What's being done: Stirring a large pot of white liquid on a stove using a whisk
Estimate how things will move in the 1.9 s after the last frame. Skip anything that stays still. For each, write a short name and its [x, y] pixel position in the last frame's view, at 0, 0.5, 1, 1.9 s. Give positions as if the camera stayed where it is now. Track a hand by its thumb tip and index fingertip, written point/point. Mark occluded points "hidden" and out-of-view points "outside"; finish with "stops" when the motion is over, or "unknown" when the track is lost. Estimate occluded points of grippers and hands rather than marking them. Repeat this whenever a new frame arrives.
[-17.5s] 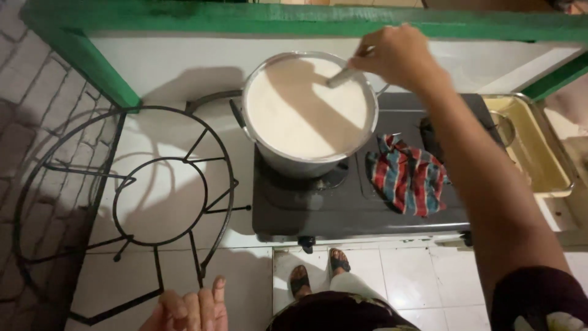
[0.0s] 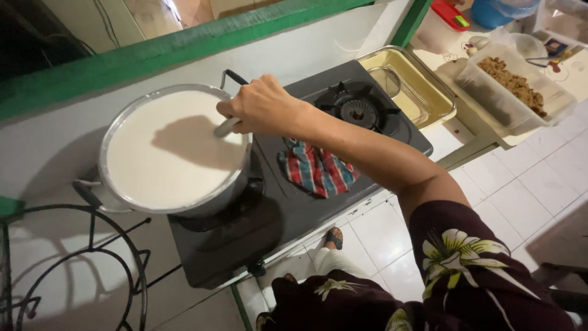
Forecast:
metal whisk: [226, 127] [218, 122] [200, 128] [241, 127]
right hand: [238, 128]/[238, 116] [227, 124]/[229, 110] [198, 131]/[211, 115] [243, 126]/[248, 114]

